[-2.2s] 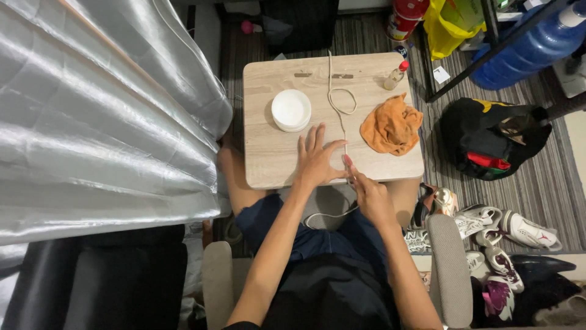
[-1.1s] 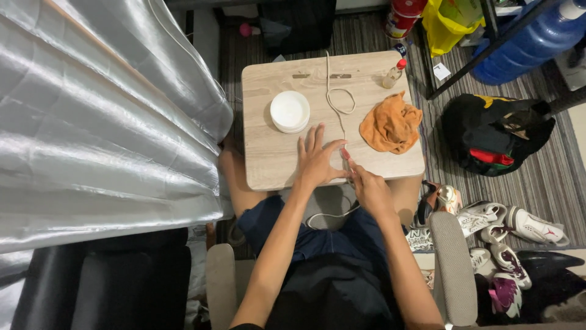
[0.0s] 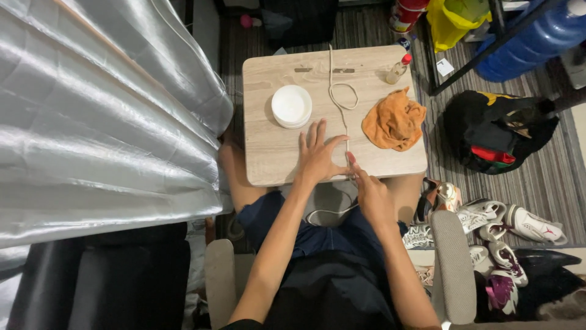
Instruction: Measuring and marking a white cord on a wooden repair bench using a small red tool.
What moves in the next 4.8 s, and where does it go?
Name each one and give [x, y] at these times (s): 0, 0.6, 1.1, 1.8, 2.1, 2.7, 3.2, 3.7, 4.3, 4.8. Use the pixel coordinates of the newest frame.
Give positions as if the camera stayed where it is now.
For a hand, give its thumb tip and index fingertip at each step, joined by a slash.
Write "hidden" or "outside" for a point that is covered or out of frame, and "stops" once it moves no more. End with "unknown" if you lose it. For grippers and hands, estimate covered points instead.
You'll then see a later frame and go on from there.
left hand: [350, 173]/[348, 138] [346, 171]/[347, 138] [347, 171]/[347, 138] [348, 172]/[347, 138] [347, 171]/[347, 138] [350, 172]/[348, 138] [350, 173]/[350, 139] [351, 180]/[351, 137] [347, 182]/[350, 136] [351, 200]/[339, 190]

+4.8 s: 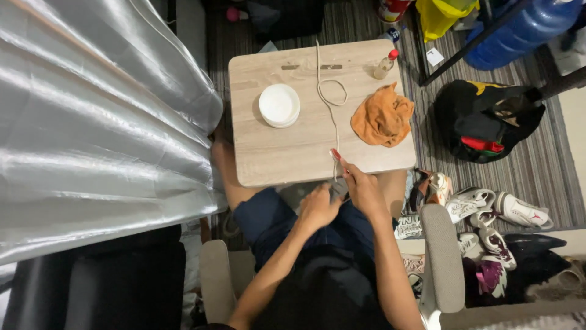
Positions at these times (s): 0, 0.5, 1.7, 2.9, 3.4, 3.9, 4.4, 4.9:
left hand: [342, 198]/[331, 188] [327, 188]/[322, 188] [336, 219]/[331, 202] [315, 196]/[316, 197] [337, 173]/[337, 144] [341, 177]/[339, 142] stops

